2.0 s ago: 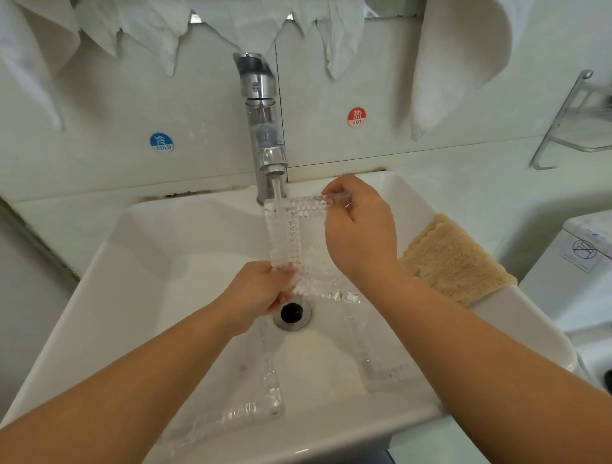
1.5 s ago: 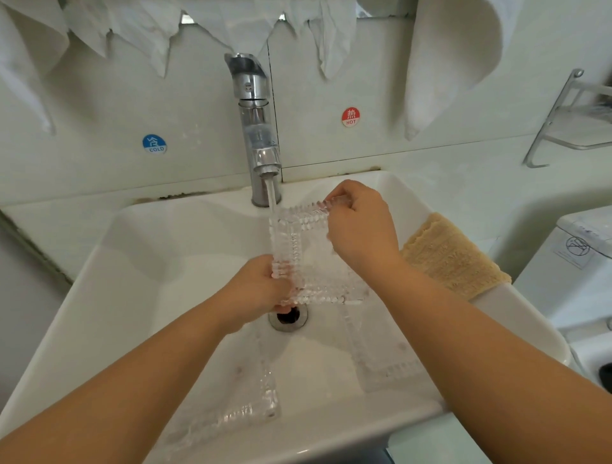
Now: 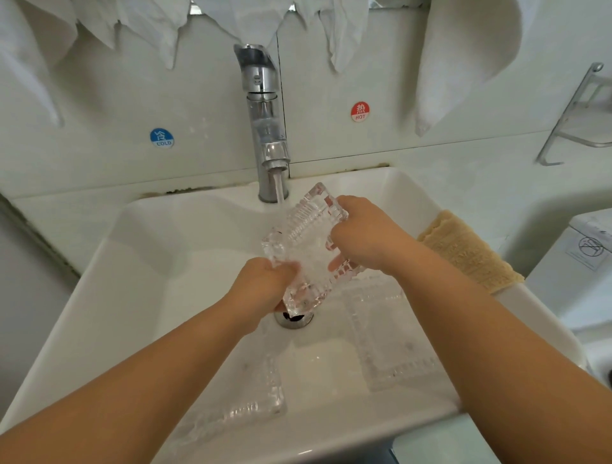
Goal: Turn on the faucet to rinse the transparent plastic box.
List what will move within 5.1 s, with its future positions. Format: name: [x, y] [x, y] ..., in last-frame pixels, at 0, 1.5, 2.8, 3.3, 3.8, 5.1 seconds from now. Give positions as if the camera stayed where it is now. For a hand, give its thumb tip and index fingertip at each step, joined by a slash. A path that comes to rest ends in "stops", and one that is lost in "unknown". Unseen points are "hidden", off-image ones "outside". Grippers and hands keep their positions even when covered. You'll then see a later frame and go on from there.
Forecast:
clear ribbed square plastic box: [310, 249] [308, 254] [320, 246] [323, 255] [321, 255] [315, 273]
left hand: [296, 264]/[295, 282] [296, 276]/[302, 282] [295, 262]/[291, 281] [298, 278]/[302, 290] [303, 286]/[312, 282] [298, 255]/[295, 276]
right hand: [344, 230]/[329, 210] [334, 235]/[322, 218] [353, 207]/[329, 199] [352, 212]/[336, 216] [353, 216]/[333, 217] [342, 225]/[324, 231]

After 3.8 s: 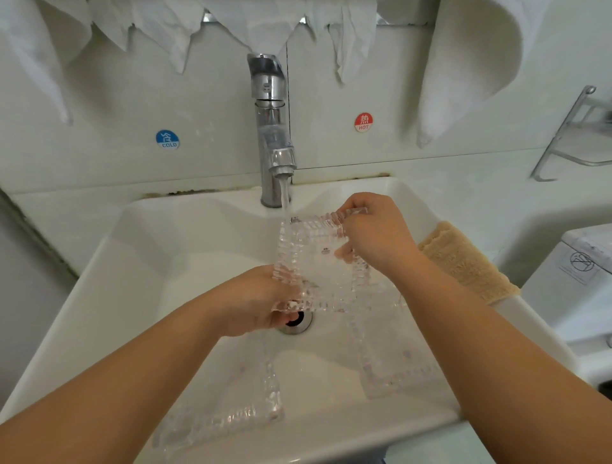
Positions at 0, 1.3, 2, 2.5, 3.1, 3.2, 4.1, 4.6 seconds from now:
clear ribbed square plastic box: [322, 261] [316, 278] [295, 251] [268, 255] [274, 258] [276, 256] [274, 259] [266, 255]
left hand: [304, 292]/[313, 288] [299, 261]/[295, 281] [271, 233]/[270, 241] [227, 240]/[222, 222] [238, 240]/[242, 219] [239, 237]/[241, 218] [236, 233]/[242, 220] [227, 222]/[235, 210]
right hand: [355, 224]/[336, 224] [344, 232]/[326, 238] [338, 248]/[333, 240] [298, 274]/[293, 277] [283, 240]/[310, 280] [294, 234]/[310, 273] [284, 243]/[301, 273] [275, 278]/[295, 282]

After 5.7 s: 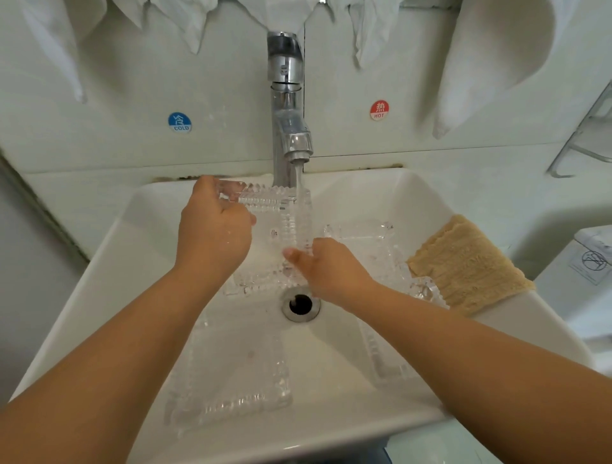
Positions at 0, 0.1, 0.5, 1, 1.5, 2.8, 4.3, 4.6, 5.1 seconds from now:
clear ribbed square plastic box: [263, 236] [266, 237] [270, 249] [275, 247] [287, 235] [301, 261] [304, 255] [289, 251] [294, 250]
left hand: [232, 207]/[240, 192] [234, 208]/[240, 194] [235, 217]/[240, 203] [245, 235]/[251, 215] [259, 211]/[283, 274] [280, 230]/[297, 231] [275, 206]/[274, 238] [253, 201]/[260, 236] [258, 200]/[270, 234]
right hand: [283, 243]/[311, 265] [291, 230]/[313, 264] [291, 253]/[306, 268] [296, 258]/[296, 249] [322, 220]/[311, 210] [286, 227]/[295, 244] [300, 212]/[318, 251] [293, 225]/[298, 248] [306, 212]/[308, 241]

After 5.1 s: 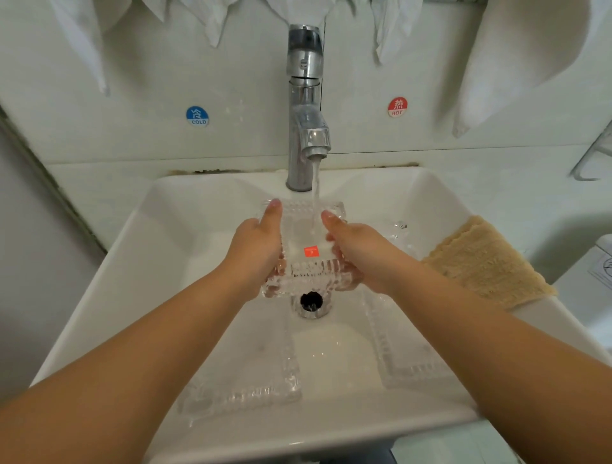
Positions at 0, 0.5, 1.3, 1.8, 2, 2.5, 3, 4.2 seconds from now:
clear ribbed square plastic box: [307, 247] [314, 250] [301, 239] [310, 242] [322, 239] [329, 234] [317, 238] [299, 242]
left hand: [273, 195]/[283, 229] [284, 200]/[288, 233] [256, 194]/[275, 237] [273, 196]/[295, 238] [335, 220]/[328, 230] [310, 204]/[306, 229] [299, 197]/[305, 240] [266, 194]/[278, 236]
right hand: [320, 208]/[321, 238] [337, 201]/[331, 247] [295, 234]/[296, 236] [304, 213]/[326, 224] [345, 191]/[350, 224] [355, 185]/[367, 221] [335, 191]/[357, 223] [315, 198]/[331, 232]

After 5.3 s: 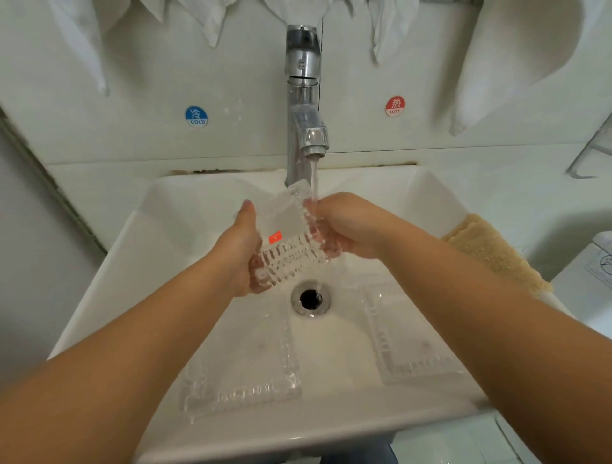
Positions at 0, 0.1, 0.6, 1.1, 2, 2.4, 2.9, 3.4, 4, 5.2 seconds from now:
clear ribbed square plastic box: [290, 234] [285, 239] [302, 240] [295, 240] [294, 236] [287, 234] [285, 232] [292, 238] [269, 240] [280, 235]
left hand: [253, 200]/[276, 242] [251, 202]/[272, 242] [272, 194]/[277, 238] [263, 190]/[273, 234] [258, 209]/[295, 241] [248, 208]/[284, 236] [245, 205]/[284, 237] [257, 192]/[265, 236] [245, 187]/[252, 231] [263, 176]/[257, 213]
right hand: [303, 204]/[306, 227] [300, 226]/[303, 232] [328, 185]/[331, 245] [308, 192]/[320, 235] [311, 191]/[309, 215] [289, 208]/[294, 218] [298, 202]/[298, 216] [309, 185]/[310, 198] [296, 196]/[285, 206] [298, 190]/[301, 215]

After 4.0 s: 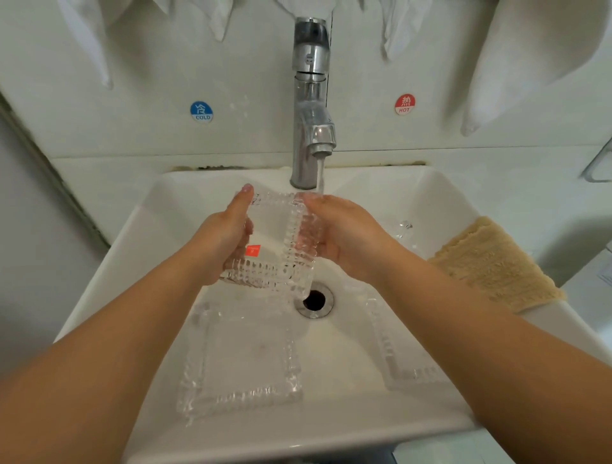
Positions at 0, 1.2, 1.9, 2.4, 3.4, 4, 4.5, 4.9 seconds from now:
clear ribbed square plastic box: [273, 239] [284, 234] [291, 240] [295, 250] [296, 242] [302, 256] [297, 233] [299, 241]
left hand: [249, 185]/[255, 230] [268, 174]/[260, 212] [271, 174]/[272, 216] [276, 182]/[276, 223] [268, 173]/[273, 218] [288, 180]/[286, 220] [270, 191]/[282, 233] [280, 186]/[273, 233]
right hand: [300, 195]/[290, 205] [302, 189]/[306, 214] [295, 219]/[300, 227] [306, 204]/[308, 236] [315, 207]/[307, 213] [289, 193]/[325, 224] [312, 186]/[321, 222] [324, 183]/[330, 217]

